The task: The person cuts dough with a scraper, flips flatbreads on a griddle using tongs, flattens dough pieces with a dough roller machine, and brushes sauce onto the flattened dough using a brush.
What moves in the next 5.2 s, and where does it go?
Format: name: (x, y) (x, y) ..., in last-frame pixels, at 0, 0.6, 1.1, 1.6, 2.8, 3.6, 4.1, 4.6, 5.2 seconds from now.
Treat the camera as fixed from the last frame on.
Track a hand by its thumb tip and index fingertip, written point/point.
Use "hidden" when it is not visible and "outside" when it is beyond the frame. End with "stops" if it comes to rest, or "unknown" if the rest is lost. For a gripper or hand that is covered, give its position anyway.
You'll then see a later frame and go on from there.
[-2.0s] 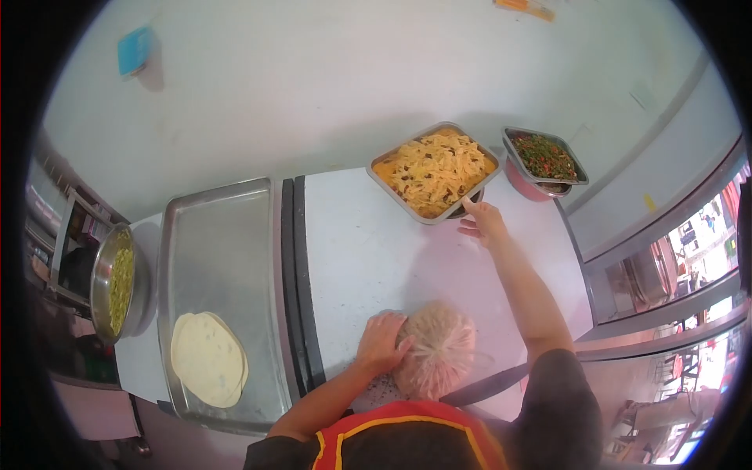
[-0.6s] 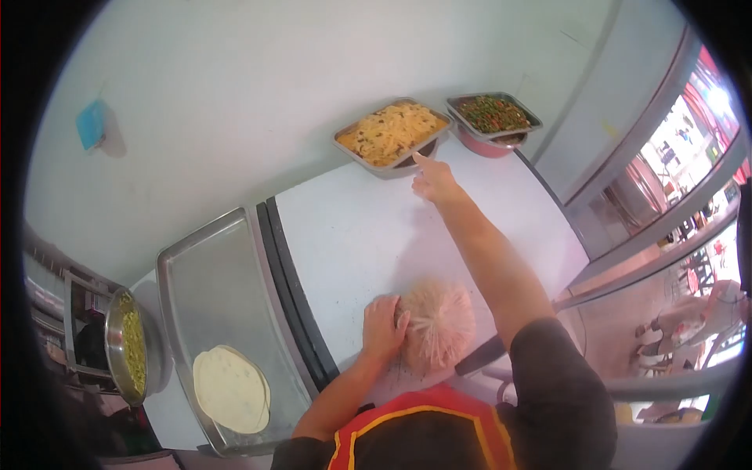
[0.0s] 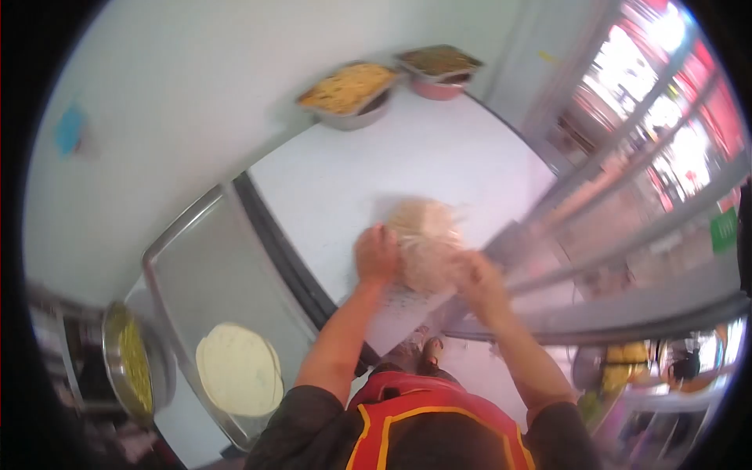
left hand: (392, 238)/(381, 226) (434, 362)/(429, 344) (525, 448)/(535, 436) (508, 410)/(508, 400) (510, 467)/(508, 463) outside outside unknown
right hand: (451, 270)/(450, 260) (518, 444)/(516, 437) outside outside outside outside outside outside unknown

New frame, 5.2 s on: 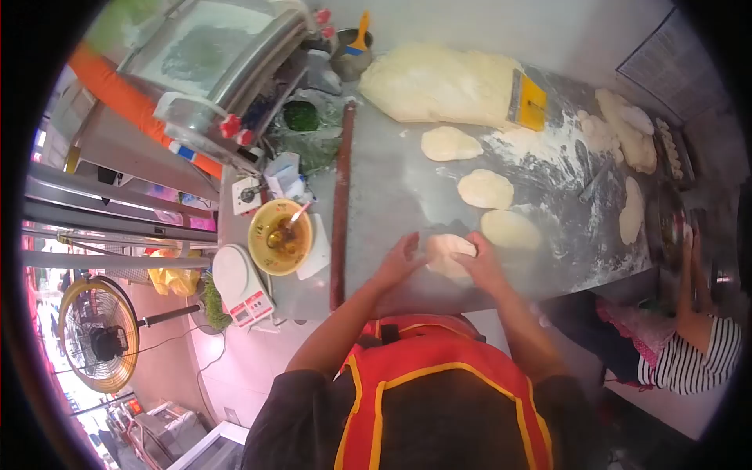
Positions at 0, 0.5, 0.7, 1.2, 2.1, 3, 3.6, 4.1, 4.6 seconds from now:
dough piece: (450, 255) (430, 264) (419, 266) (419, 263) (369, 147) (218, 54) (217, 57) (224, 53) (224, 54)
dough piece: (511, 229) (503, 228) (499, 234) (493, 151) hidden hidden hidden hidden hidden
left hand: (424, 254)/(418, 237) (434, 261)/(426, 253) (419, 264)/(412, 260) (419, 262)/(412, 256) (350, 145)/(348, 137) (214, 67)/(218, 59) (216, 69)/(219, 64) (220, 67)/(212, 57) (223, 70)/(215, 68)
right hand: (455, 255)/(464, 245) (517, 230)/(524, 215) (507, 242)/(509, 219) (485, 170)/(481, 152) (399, 159)/(385, 144) (235, 205)/(231, 194) (231, 225)/(229, 218) (288, 58)/(278, 78) (295, 72)/(288, 78)

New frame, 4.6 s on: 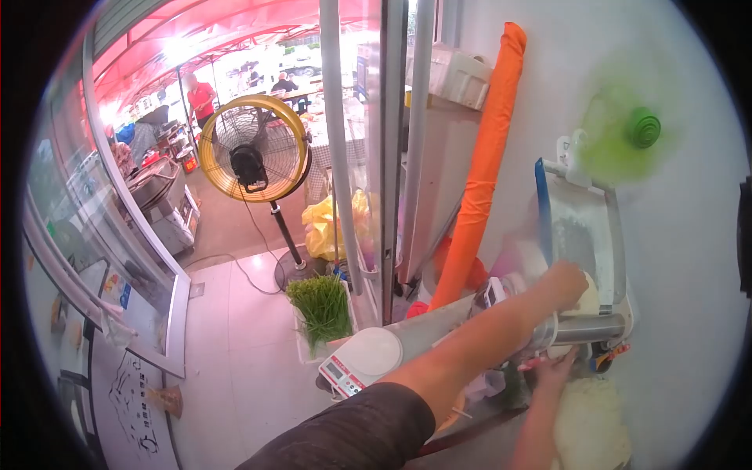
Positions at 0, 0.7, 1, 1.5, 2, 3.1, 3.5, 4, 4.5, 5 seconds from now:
dough piece: (584, 296) (570, 337) (565, 356) (560, 366) (557, 378) (561, 411) (531, 464) outside outside outside
left hand: (574, 308)/(572, 294) (575, 312)/(572, 292) (573, 313)/(572, 297) (568, 314)/(571, 296) (569, 310)/(573, 295) (561, 376)/(568, 360) (539, 397)/(556, 408) outside outside outside
right hand: (573, 346)/(564, 337) (565, 361)/(561, 354) (565, 371)/(563, 363) (551, 391)/(568, 384) (553, 406)/(563, 401) (565, 449)/(563, 437) outside unknown

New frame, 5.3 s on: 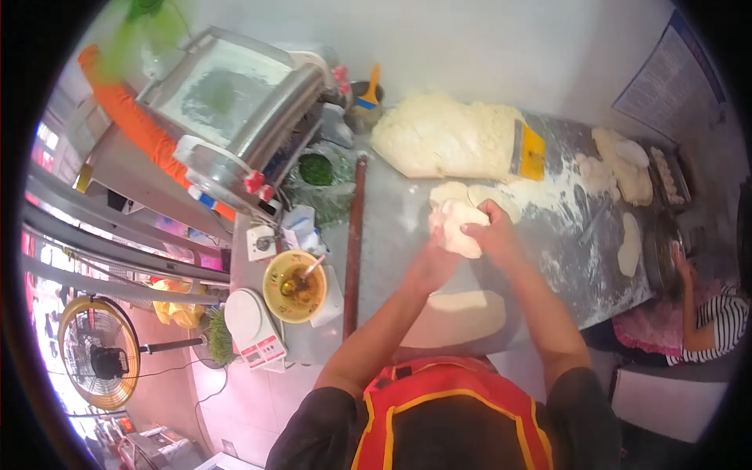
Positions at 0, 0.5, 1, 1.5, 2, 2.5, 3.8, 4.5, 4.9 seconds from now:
dough piece: (462, 228) (226, 98) (233, 101) (239, 104) (245, 107) (254, 114) (300, 157) (314, 160) (329, 174)
left hand: (448, 227)/(457, 216) (273, 114)/(274, 103) (325, 107)/(327, 91) (238, 119)/(243, 99) (236, 114)/(243, 101) (237, 114)/(242, 104) (234, 106)/(234, 92) (308, 176)/(322, 168) (296, 160)/(293, 148)
right hand: (464, 226)/(472, 215) (428, 239)/(437, 208) (471, 278)/(478, 262) (416, 232)/(419, 217) (312, 142)/(308, 150) (296, 138)/(286, 141) (325, 173)/(325, 152) (347, 176)/(347, 159) (368, 193)/(368, 175)

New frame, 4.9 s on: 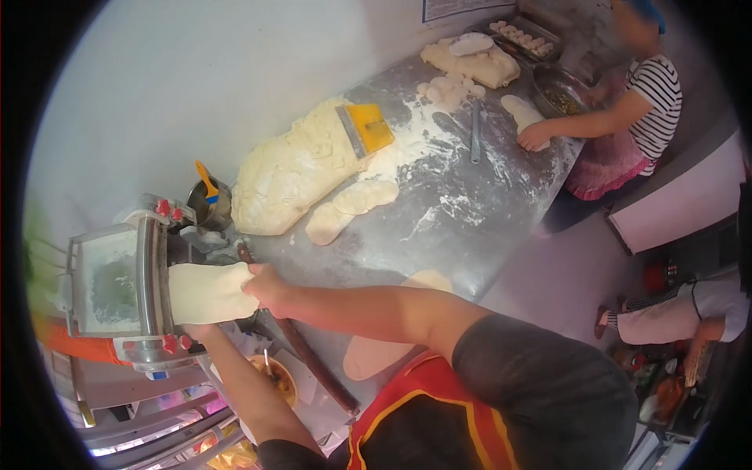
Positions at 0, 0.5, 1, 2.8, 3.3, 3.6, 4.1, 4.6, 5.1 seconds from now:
dough piece: (365, 196) (365, 196) (365, 196) (289, 216) (119, 285) (129, 281) (132, 279) (145, 269) (155, 274)
dough piece: (211, 293) (223, 296) (256, 278) (347, 290) stops
left hand: (192, 295)/(185, 285) (197, 293)/(184, 287) (208, 285)/(203, 266) (263, 243)/(251, 232) (116, 307)/(107, 301) (123, 307)/(121, 301) (122, 305)/(122, 301) (122, 306)/(119, 297) (121, 304)/(116, 294)
right hand: (238, 292)/(229, 276) (264, 289)/(255, 275) (321, 256)/(310, 246) (251, 231)/(253, 218) (202, 292)/(198, 272) (217, 288)/(214, 275) (171, 262)/(176, 278) (169, 272)/(167, 277) (168, 278)/(167, 279)

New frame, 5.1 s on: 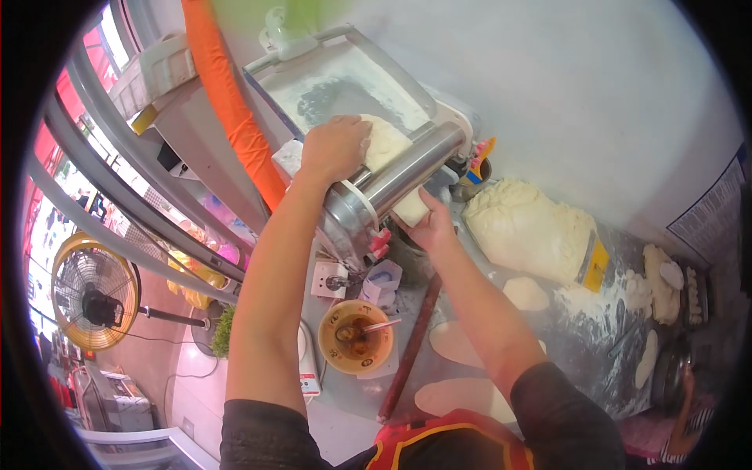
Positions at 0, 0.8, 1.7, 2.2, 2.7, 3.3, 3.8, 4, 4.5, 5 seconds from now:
dough piece: (391, 159) (411, 194) (418, 211) (426, 230) (462, 239) (466, 263) (492, 303) (513, 314) (512, 302) (505, 295)
left hand: (364, 141)/(367, 128) (356, 152)/(358, 143) (356, 157)/(362, 150) (365, 132)/(365, 128) (465, 274)/(465, 267) (429, 215)/(430, 197) (432, 232)/(448, 218) (450, 254)/(469, 243) (469, 293)/(458, 282) (520, 287)/(520, 281)
right hand: (423, 189)/(412, 184) (433, 230)/(431, 220) (463, 249)/(459, 244) (490, 262)/(484, 256) (522, 269)/(518, 256) (525, 308)/(520, 295) (534, 339)/(526, 329) (555, 338)/(548, 329) (558, 304)/(556, 298) (542, 293)/(547, 286)

